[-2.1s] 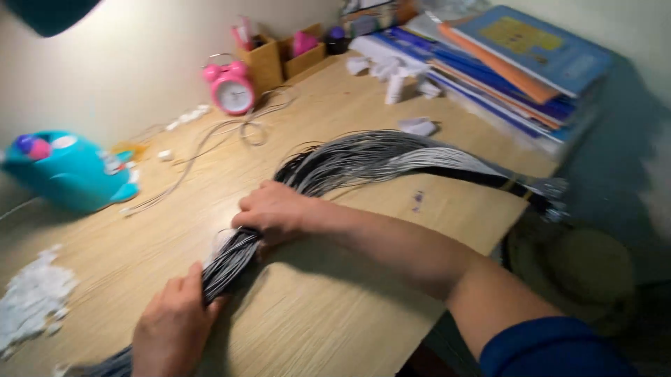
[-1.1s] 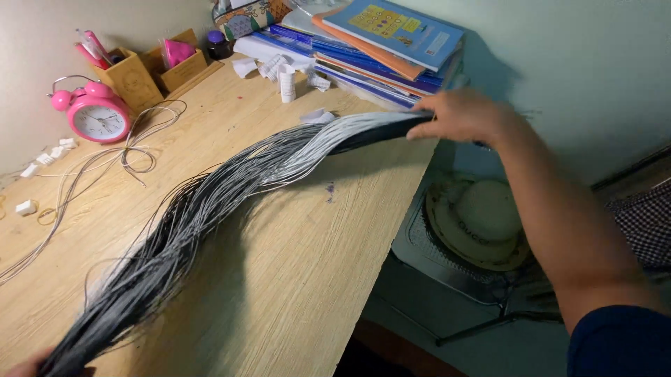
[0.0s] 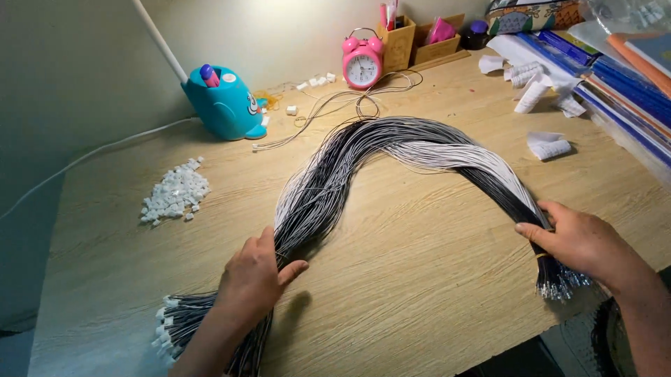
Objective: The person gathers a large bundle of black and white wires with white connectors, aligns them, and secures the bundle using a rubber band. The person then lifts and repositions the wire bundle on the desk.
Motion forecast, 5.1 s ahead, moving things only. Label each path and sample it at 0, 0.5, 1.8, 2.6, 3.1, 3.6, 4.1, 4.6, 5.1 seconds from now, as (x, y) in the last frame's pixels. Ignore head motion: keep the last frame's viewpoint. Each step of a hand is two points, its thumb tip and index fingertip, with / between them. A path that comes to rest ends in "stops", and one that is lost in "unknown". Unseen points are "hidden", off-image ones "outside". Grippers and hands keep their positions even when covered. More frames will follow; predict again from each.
large bundle of black, grey and white wires: (362, 141) (379, 138) (418, 145) (400, 131) (382, 131) (364, 130) (353, 132) (346, 142) (317, 219)
left hand: (305, 263)/(270, 231) (314, 242)/(279, 189) (407, 177)/(424, 116) (388, 163)/(385, 109) (369, 135)/(362, 118) (264, 260)/(239, 229) (312, 293)/(300, 282) (274, 269)/(283, 262) (312, 262)/(300, 273)
right hand: (520, 221)/(537, 208) (364, 201)/(306, 160) (514, 246)/(527, 211) (525, 219)/(546, 169) (503, 239)/(511, 198) (484, 251)/(511, 200) (418, 283)/(439, 222) (410, 278)/(389, 242) (384, 283)/(368, 270)

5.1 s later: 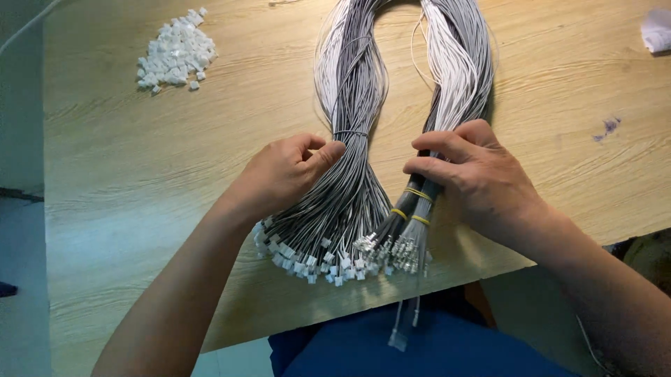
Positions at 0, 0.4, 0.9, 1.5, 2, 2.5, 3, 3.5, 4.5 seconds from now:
large bundle of black, grey and white wires: (354, 94) (362, 90) (372, 84) (361, 87) (314, 96) (367, 96) (411, 76) (491, 76) outside
left hand: (345, 145)/(327, 159) (360, 152)/(334, 178) (394, 180)/(349, 166) (338, 206)/(315, 152) (252, 204)/(243, 147) (281, 185)/(287, 105) (290, 154)/(311, 70) (388, 52)/(399, 33) outside
right hand: (425, 182)/(408, 165) (473, 178)/(452, 142) (394, 219)/(416, 172) (469, 6)/outside outside (475, 53)/outside (572, 32)/outside (588, 64)/(605, 40) outside

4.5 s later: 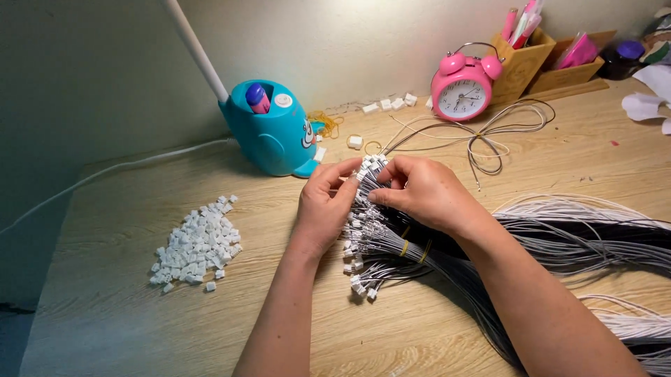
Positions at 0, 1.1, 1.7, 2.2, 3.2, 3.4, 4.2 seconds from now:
left hand: (355, 180)/(359, 159) (358, 173)/(363, 168) (359, 176)/(363, 173) (367, 172)/(370, 168) (369, 183)/(370, 173) (360, 193)/(362, 182) (360, 189)/(361, 183)
right hand: (373, 201)/(381, 187) (374, 184)/(378, 190) (372, 192)/(376, 193) (378, 183)/(379, 183) (379, 198)/(379, 197) (378, 191)/(377, 195) (378, 176)/(381, 187)

